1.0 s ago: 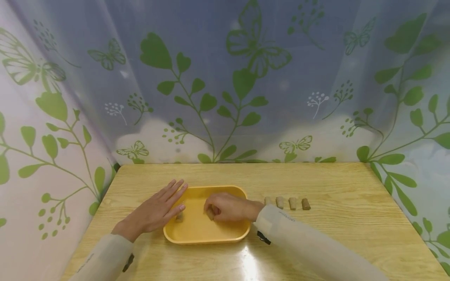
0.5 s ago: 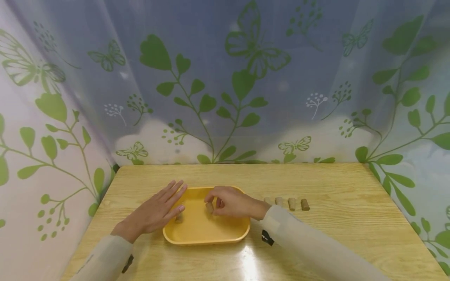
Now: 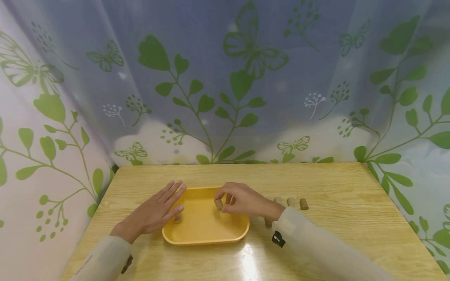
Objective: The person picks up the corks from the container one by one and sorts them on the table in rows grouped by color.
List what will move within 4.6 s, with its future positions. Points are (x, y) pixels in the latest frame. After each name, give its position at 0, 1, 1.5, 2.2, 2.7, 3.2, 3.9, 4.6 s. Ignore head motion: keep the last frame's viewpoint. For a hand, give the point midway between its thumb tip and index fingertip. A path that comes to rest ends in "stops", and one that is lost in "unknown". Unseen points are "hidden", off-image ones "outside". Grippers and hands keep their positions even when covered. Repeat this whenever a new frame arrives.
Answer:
brown cork: (219, 205) (257, 199) (274, 200) (291, 205) (295, 214) (295, 219) stops
right hand: (218, 203) (255, 197) (271, 197) (287, 202) (291, 211) (291, 215) stops

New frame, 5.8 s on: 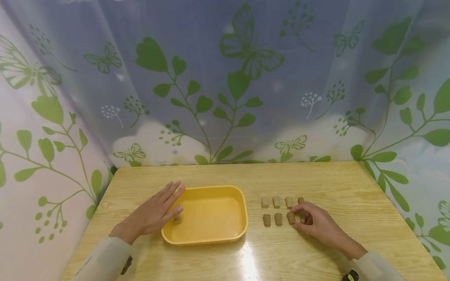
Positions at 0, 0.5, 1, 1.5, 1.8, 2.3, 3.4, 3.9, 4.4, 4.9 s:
right hand: (288, 214) (288, 215) (288, 215) (290, 207) (284, 202) (260, 201) (208, 206) (195, 206) (186, 206) (183, 205)

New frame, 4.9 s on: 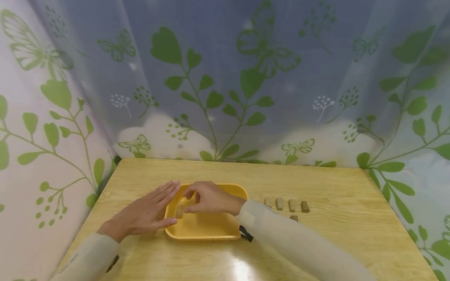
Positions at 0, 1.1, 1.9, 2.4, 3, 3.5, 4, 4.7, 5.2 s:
light beige cork: (179, 212) (179, 212) (179, 211) (181, 209) (192, 199) (211, 195) (235, 192) (278, 199) (299, 206)
right hand: (186, 201) (183, 206) (183, 206) (185, 205) (195, 197) (212, 193) (236, 191) (277, 196) (296, 203)

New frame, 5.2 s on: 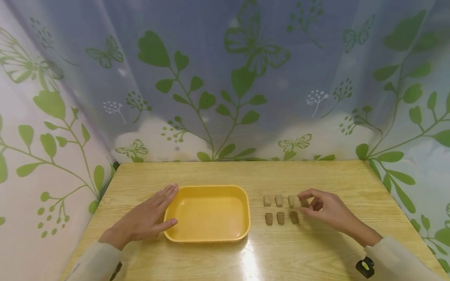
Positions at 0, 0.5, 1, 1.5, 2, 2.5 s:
light beige cork: (297, 203) (307, 213) (309, 216) (310, 216) (309, 216) hidden
right hand: (295, 200) (304, 209) stops

